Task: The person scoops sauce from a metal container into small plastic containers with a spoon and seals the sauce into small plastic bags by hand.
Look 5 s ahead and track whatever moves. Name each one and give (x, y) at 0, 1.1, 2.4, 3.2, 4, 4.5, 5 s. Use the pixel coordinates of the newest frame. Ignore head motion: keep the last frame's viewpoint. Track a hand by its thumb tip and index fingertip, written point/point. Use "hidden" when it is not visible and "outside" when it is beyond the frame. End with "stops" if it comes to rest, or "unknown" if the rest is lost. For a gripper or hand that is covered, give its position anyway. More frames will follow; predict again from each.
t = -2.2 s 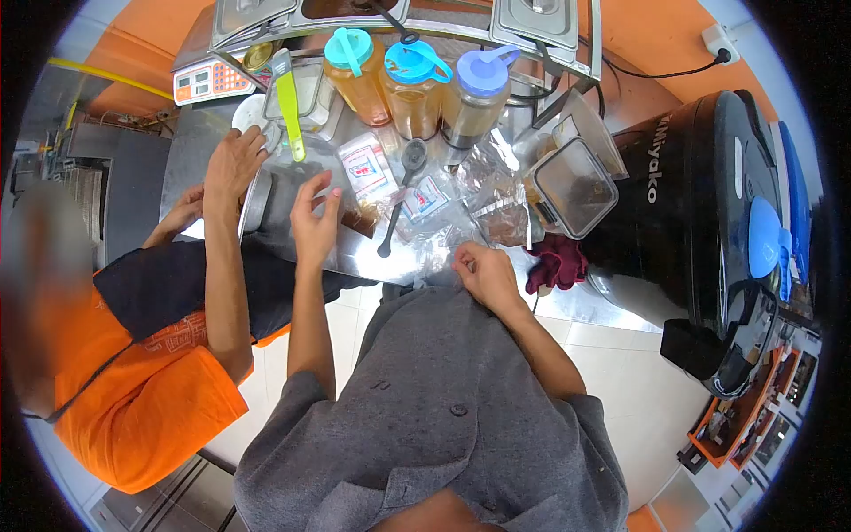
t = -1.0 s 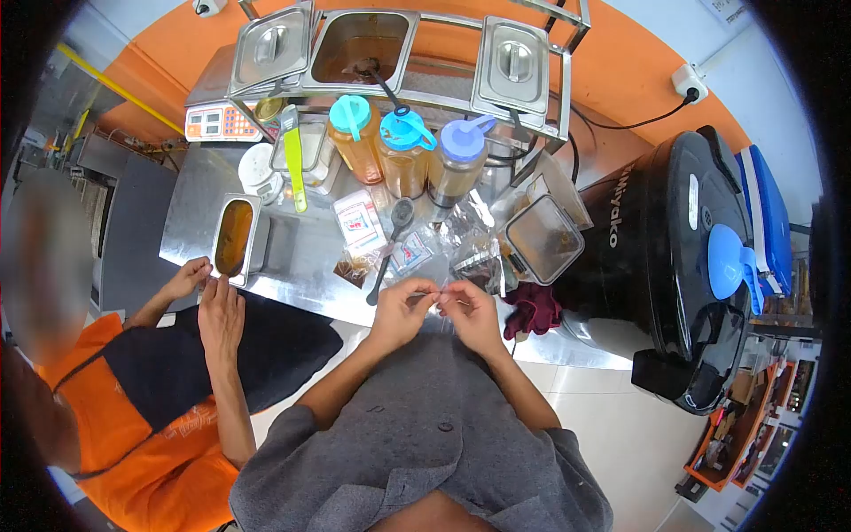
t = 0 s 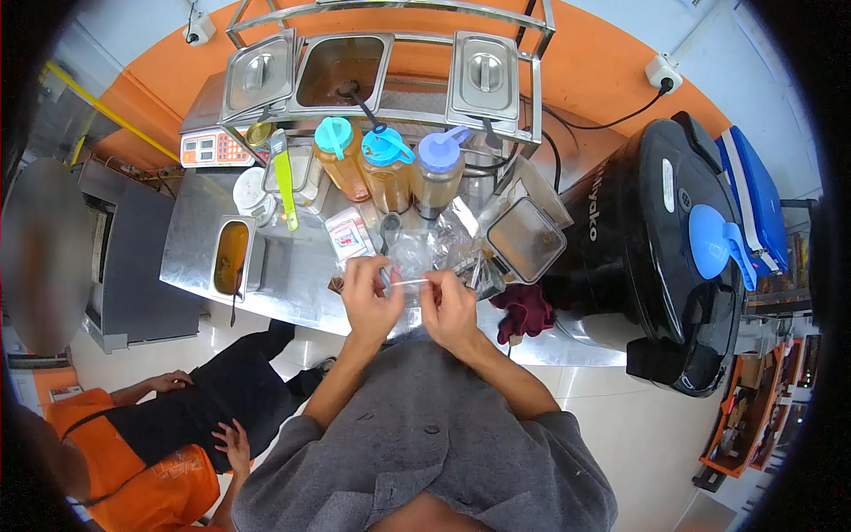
black sauce ladle: (363, 106) (363, 106) (363, 106) (363, 106) (368, 95) (375, 67) (397, 47)
small clear zip bag: (408, 270) (388, 270) (375, 261) (328, 263) (314, 246) (287, 101) (318, 74)
left hand: (394, 274)/(386, 265) (378, 285)/(379, 295) (384, 296)/(373, 241) (328, 280)/(338, 244) (307, 255)/(323, 226) (296, 108)/(284, 86) (327, 73)/(319, 61)
right hand: (421, 284)/(425, 281) (401, 261)/(402, 255) (380, 249)/(388, 221) (320, 120)/(336, 104) (376, 86)/(373, 84) (400, 71)/(396, 68) (432, 38)/(428, 39)

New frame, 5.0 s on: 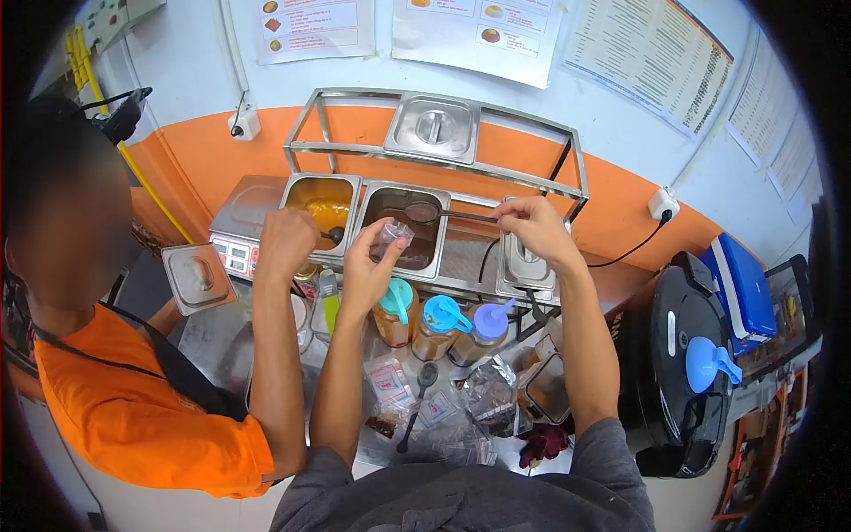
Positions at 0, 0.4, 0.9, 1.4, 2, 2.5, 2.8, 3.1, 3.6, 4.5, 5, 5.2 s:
black sauce ladle: (459, 215) (437, 220) (414, 213) (440, 206) (430, 268) stops
small clear zip bag: (392, 239) (393, 236) (382, 222) (364, 229) (426, 388) (459, 448) (451, 448) (451, 451) (456, 446) (442, 421) (461, 434) (463, 438)
left hand: (404, 242)/(392, 223) (402, 241)/(393, 219) (384, 222)/(378, 206) (337, 220)/(362, 207) (407, 405)/(428, 379) (457, 457)/(471, 437) (443, 451)/(445, 435) (443, 451)/(446, 445) (435, 444)/(438, 444) (427, 424)/(433, 425) (439, 430)/(447, 429) (446, 435)/(458, 436)
right hand: (502, 223)/(495, 220) (479, 219)/(475, 211) (465, 237)/(460, 223) (483, 223)/(482, 215) (455, 374)/(447, 375) (481, 444)/(469, 443) (471, 443)/(464, 443) (472, 447)/(466, 445) (477, 438)/(467, 431) (540, 453)/(543, 441) (502, 457)/(496, 445) (484, 445)/(474, 437)

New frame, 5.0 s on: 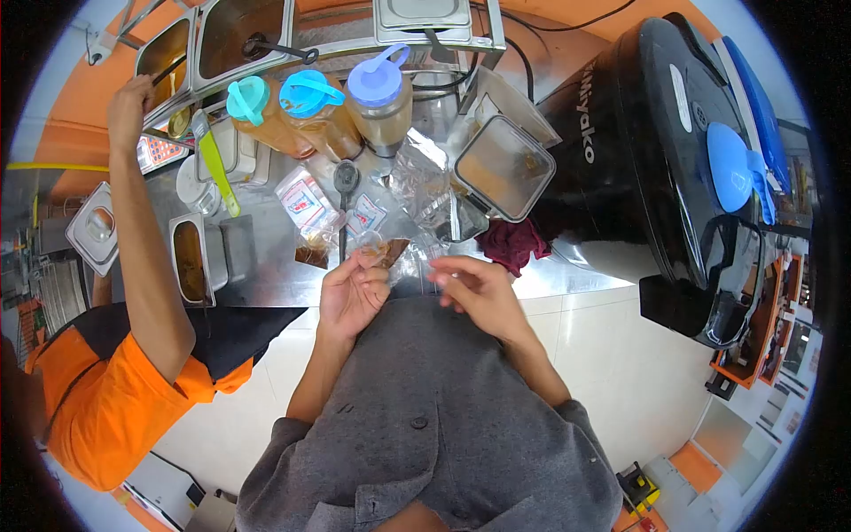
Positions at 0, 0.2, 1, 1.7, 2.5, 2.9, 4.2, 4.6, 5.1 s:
small clear zip bag: (383, 251) (383, 257) (496, 258) (492, 261) (427, 281) (413, 289) (385, 272) (389, 271) (399, 280)
maroon cloth: (513, 245) (513, 245) (530, 240) (523, 242) (512, 246) stops
left hand: (353, 251)/(361, 248) (362, 256)/(376, 255) (482, 251)/(488, 256) (475, 251)/(481, 255) (415, 281)/(420, 278) (401, 289)/(403, 283) (360, 263)/(359, 258) (368, 250)/(368, 240) (388, 264)/(388, 260)
right hand: (441, 280)/(434, 261) (412, 264)/(400, 253) (516, 262)/(517, 246) (550, 259)/(559, 245) (443, 282)/(439, 271) (427, 297)/(426, 288) (399, 272)/(399, 253) (399, 277)/(399, 257) (406, 278)/(407, 262)

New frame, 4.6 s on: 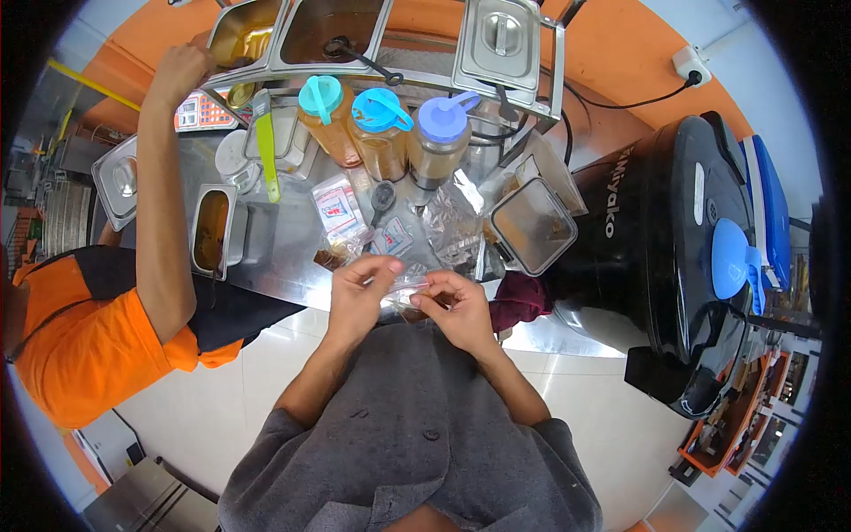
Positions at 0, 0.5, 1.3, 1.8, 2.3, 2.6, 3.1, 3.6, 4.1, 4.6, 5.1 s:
small clear zip bag: (410, 293) (416, 303) (423, 295) (419, 299) (416, 304) (416, 307) (375, 309) (337, 259) (330, 255) stops
bunch of clear zip bags: hidden hidden hidden hidden hidden hidden hidden hidden (429, 297) (429, 300) (270, 253)
left hand: (396, 268)/(398, 260) (411, 286)/(411, 282) (403, 293)/(403, 285) (406, 302)/(405, 296) (413, 302)/(412, 298) (409, 305)/(409, 300) (365, 299)/(363, 297) (322, 246)/(319, 243) (406, 301)/(412, 289) (416, 311)/(416, 303) (259, 253)/(253, 244)
right hand: (416, 301)/(420, 283) (423, 303)/(427, 289) (442, 294)/(443, 286) (430, 300)/(434, 291) (420, 305)/(423, 297) (416, 309)/(423, 304) (383, 312)/(396, 310) (414, 308)/(416, 280) (444, 312)/(450, 287) stops

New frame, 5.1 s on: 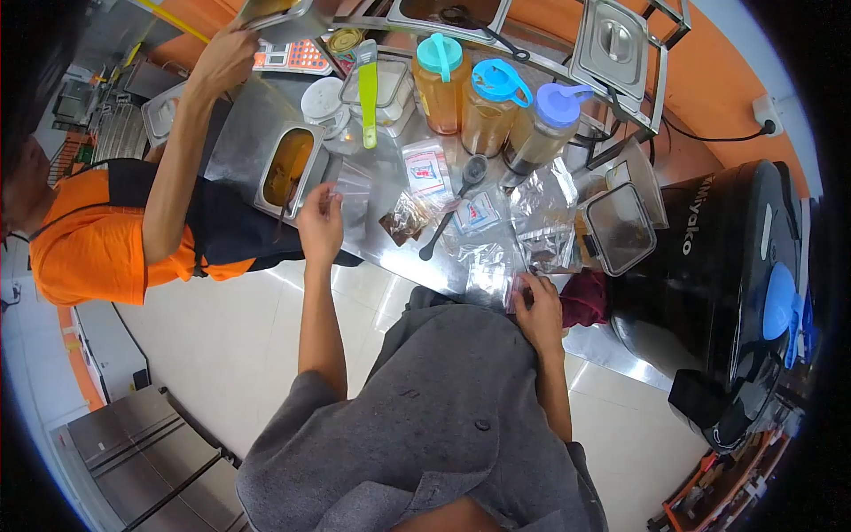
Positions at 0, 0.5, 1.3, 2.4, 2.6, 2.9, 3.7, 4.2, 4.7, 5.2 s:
bunch of clear zip bags: (350, 199) (365, 191) stops
small clear zip bag: (512, 286) (515, 290) (522, 295) (523, 276) (508, 268) (496, 236) (495, 237) (487, 226) (500, 238) (489, 225)
left hand: (339, 197)/(333, 186) (461, 256)/(462, 245) (517, 291)/(521, 283) (506, 281)/(510, 273) (502, 258)/(502, 248) (483, 243)/(484, 234) (472, 246)/(477, 259) (473, 222)/(471, 223) (502, 254)/(506, 222) (489, 266)/(493, 212)
right hand: (517, 297)/(524, 276) (523, 294)/(530, 289) (527, 293)/(525, 290) (525, 272)/(534, 272) (520, 270)/(527, 271) (510, 244)/(509, 238) (500, 240)/(508, 236) (499, 237)/(510, 235) (514, 221)/(533, 214) (497, 221)/(511, 194)

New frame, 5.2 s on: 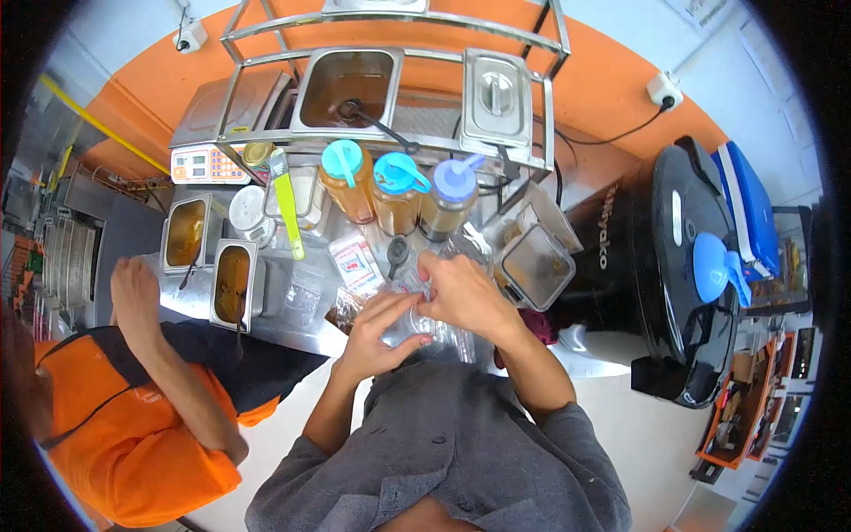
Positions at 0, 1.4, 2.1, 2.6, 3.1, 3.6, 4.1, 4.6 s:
black sauce ladle: (380, 126) (365, 92) (377, 58) outside (396, 22) (370, 133) stops
small clear zip bag: (418, 309) (266, 134) (313, 95) (313, 62) (270, 75) (363, 213) (454, 330) (448, 336)
left hand: (427, 341)/(418, 296) (283, 138)/(269, 114) (337, 101)/(321, 72) (324, 62)/(309, 44) (255, 67)/(270, 54) (295, 208)/(341, 188) (438, 317)/(456, 315) (435, 331)/(439, 329)
right hand: (423, 303)/(429, 276) (417, 102)/(407, 99) (427, 32)/(417, 26) outside outside (413, 237)/(402, 224) (476, 336)/(467, 334) (465, 342)/(461, 338)

